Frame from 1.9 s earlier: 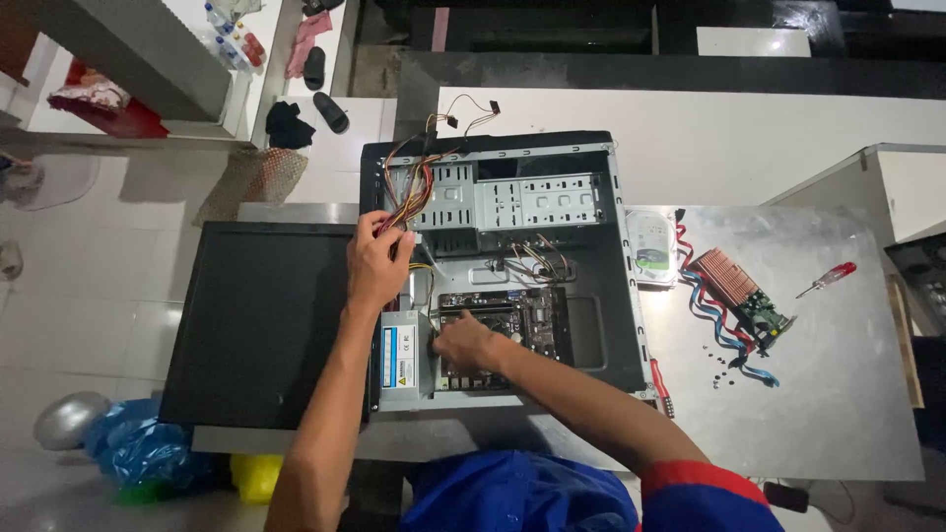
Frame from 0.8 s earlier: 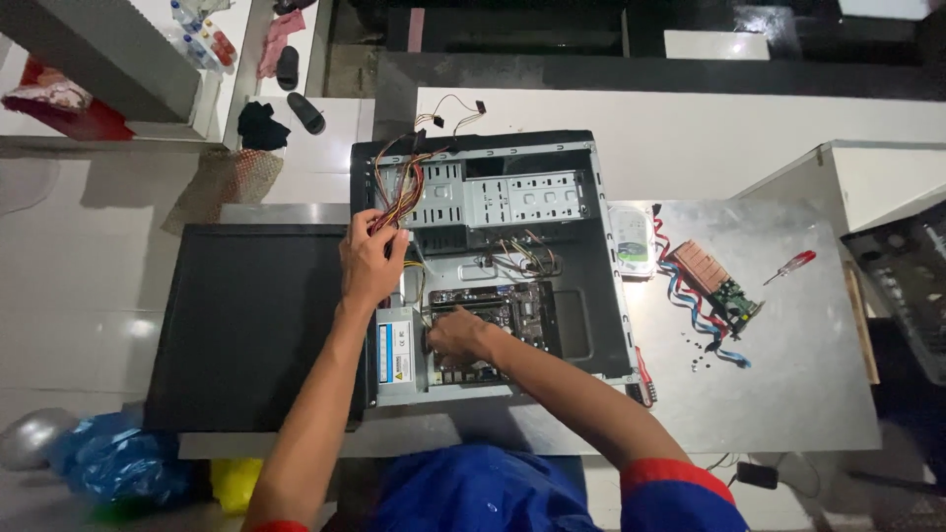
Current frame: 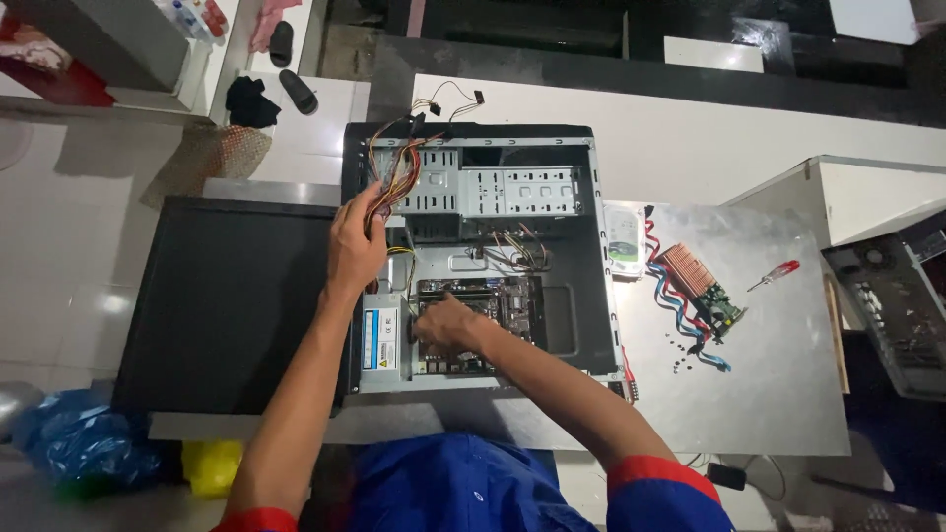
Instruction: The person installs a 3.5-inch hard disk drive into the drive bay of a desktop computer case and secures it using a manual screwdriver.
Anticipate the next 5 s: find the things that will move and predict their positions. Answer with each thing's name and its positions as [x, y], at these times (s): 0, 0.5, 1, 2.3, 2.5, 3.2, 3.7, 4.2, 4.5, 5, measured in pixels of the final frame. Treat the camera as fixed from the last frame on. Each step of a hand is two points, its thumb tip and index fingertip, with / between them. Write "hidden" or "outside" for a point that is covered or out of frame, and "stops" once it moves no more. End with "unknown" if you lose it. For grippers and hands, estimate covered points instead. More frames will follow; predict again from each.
thin power lead with black connectors: [415, 126] [424, 133] [432, 140] [422, 156] [408, 165] [338, 202] [361, 180] [352, 156] [370, 155] [359, 162]
left hand: [377, 216]/[380, 180] [382, 213]/[396, 198] [387, 217]/[394, 198] [364, 209]/[379, 206] [361, 213]/[380, 215] [277, 223]/[305, 233] [362, 137]/[391, 143] [358, 145]/[382, 147] [368, 171]/[390, 166] [359, 177]/[379, 172]
right hand: [435, 350]/[436, 343] [429, 340]/[431, 330] [560, 336]/[566, 336] [678, 377]/[675, 384] stops

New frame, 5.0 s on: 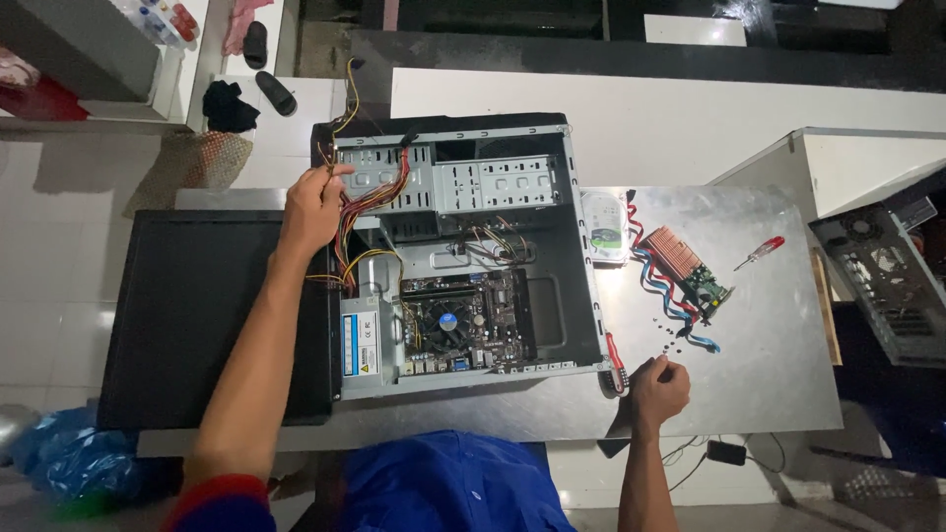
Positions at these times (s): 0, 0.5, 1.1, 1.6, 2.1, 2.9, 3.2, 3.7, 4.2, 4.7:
thin power lead with black connectors: [330, 160] [293, 164] [285, 191] stops
left hand: [331, 175]/[351, 169] [324, 167]/[307, 156] [322, 179]/[309, 155] [371, 206]/[361, 196] [374, 207]/[361, 201] [373, 204]/[365, 200] [374, 204]/[366, 201] [374, 203]/[363, 199] [376, 204]/[365, 198] [373, 205]/[357, 196]

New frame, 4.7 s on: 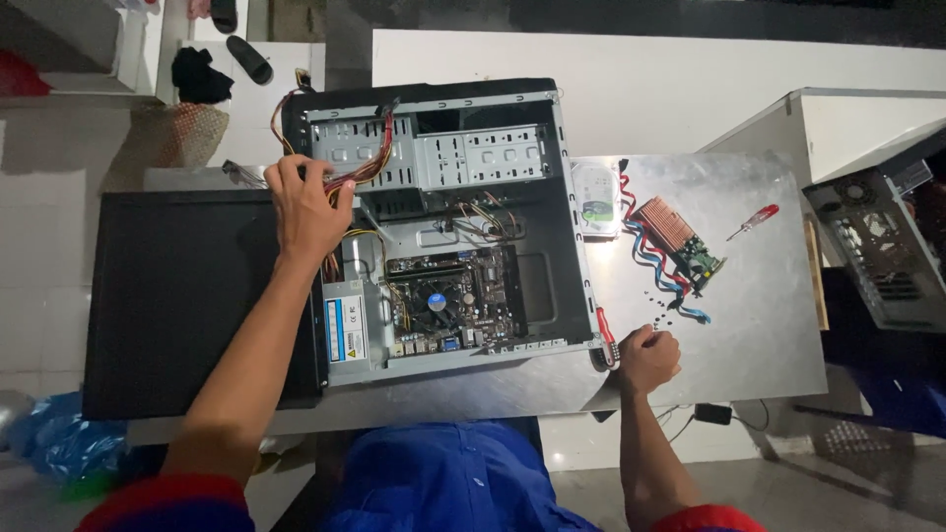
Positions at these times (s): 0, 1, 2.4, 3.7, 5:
3.5-inch hard disk drive: [597, 197] [597, 197] [500, 118] [440, 181] [415, 197]
thick multicolored power cable bundle: [364, 171] [361, 170] [315, 148] stops
left hand: [348, 186]/[331, 176] [349, 186]/[331, 184] [456, 195]/[449, 163] [440, 166]/[402, 159] [371, 163]/[453, 163]
right hand: [650, 328]/[650, 338] [618, 243]/[632, 244] [464, 182]/[524, 131] [470, 206]/[466, 186] [492, 179]/[481, 161]

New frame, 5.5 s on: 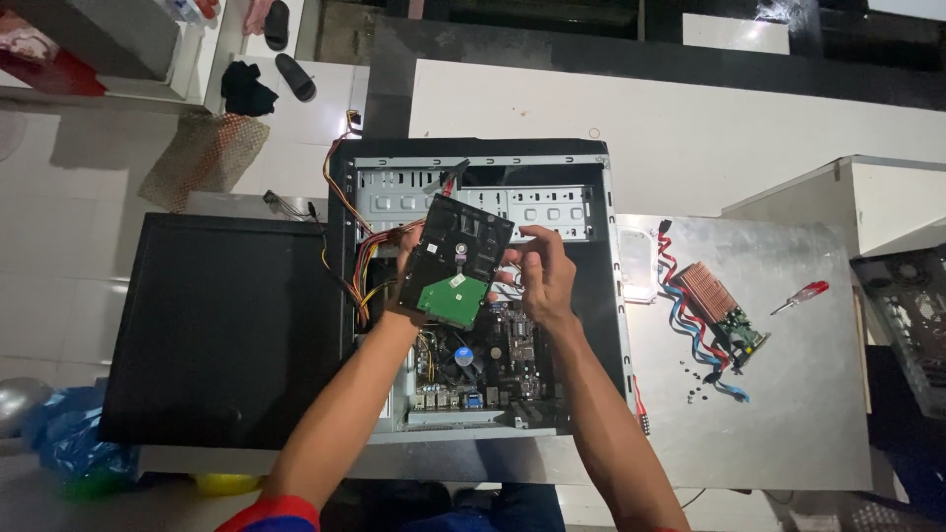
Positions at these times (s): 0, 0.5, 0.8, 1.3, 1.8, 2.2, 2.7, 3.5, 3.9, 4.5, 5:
3.5-inch hard disk drive: [457, 262] [460, 255] [444, 248] [429, 245] [431, 244] [435, 244] [436, 244] [440, 245] stops
bunch of thin front-panel wires: [508, 278] [508, 278] [508, 278] [501, 272] [521, 266] [555, 264] [550, 276] [544, 277] [516, 285] [531, 293] [520, 302]
left hand: [422, 230]/[489, 225] [429, 215]/[471, 200] [409, 203]/[475, 201] [376, 206]/[453, 186] [381, 204]/[454, 186] [383, 191]/[476, 192] [386, 204]/[453, 184] [390, 202]/[457, 184] stops
right hand: [534, 251]/[521, 232] [522, 254]/[513, 234] [553, 240]/[539, 227] [486, 271]/[497, 284] [514, 286]/[519, 282] [553, 271]/[557, 263] [551, 305]/[554, 308] [549, 273]/[560, 251] [521, 232]/[525, 240] [541, 245]/[540, 238] [509, 299]/[517, 291]

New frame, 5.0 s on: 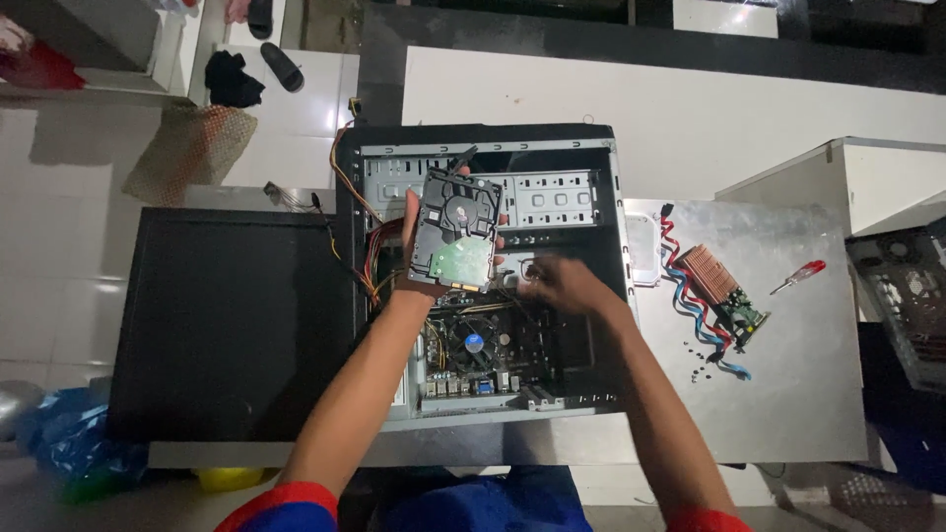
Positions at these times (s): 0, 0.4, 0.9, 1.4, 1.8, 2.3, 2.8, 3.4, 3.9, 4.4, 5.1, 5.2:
bunch of thin front-panel wires: [529, 288] [532, 295] [540, 294] [545, 299] [555, 307] [548, 312] [537, 305] [543, 296] [550, 303] [550, 309] stops
right hand: [520, 286]/[526, 278] [551, 268]/[583, 271] [559, 289]/[570, 288] [569, 296]/[572, 297] [582, 349]/[584, 357] [567, 341]/[569, 285] [560, 263]/[565, 247] [567, 272]/[567, 266] [555, 313]/[554, 306] [558, 332]/[558, 327] [557, 334]/[566, 346] [553, 325]/[563, 328]

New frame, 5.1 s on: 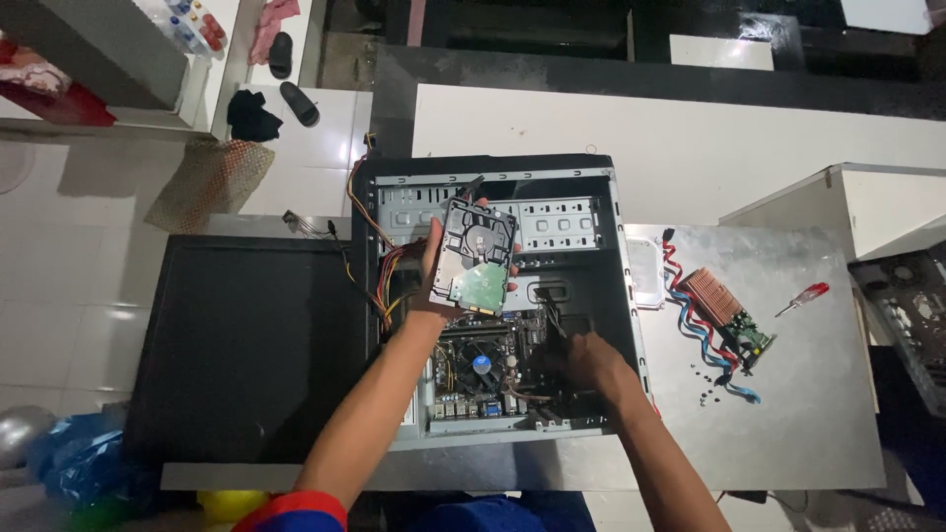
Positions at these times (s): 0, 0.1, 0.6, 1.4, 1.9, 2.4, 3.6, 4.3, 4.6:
3.5-inch hard disk drive: [475, 257] [476, 257] [489, 266] [502, 289] [514, 305] [517, 303] [524, 304] [521, 298] [513, 294]
bunch of thin front-panel wires: [557, 331] [559, 332] [558, 409] stops
left hand: [434, 214]/[485, 201] [435, 213]/[486, 199] [457, 224]/[499, 205] [516, 253]/[536, 267] [539, 284]/[515, 269] [537, 287]/[506, 267] [528, 286]/[501, 275] stops
right hand: [565, 357]/[574, 369] [561, 348]/[571, 352] [548, 306]/[563, 292] [526, 309]/[535, 277] [537, 305]/[523, 296] [504, 330]/[519, 327] [528, 327]/[543, 325] [525, 324]/[536, 321] [516, 311]/[525, 311]

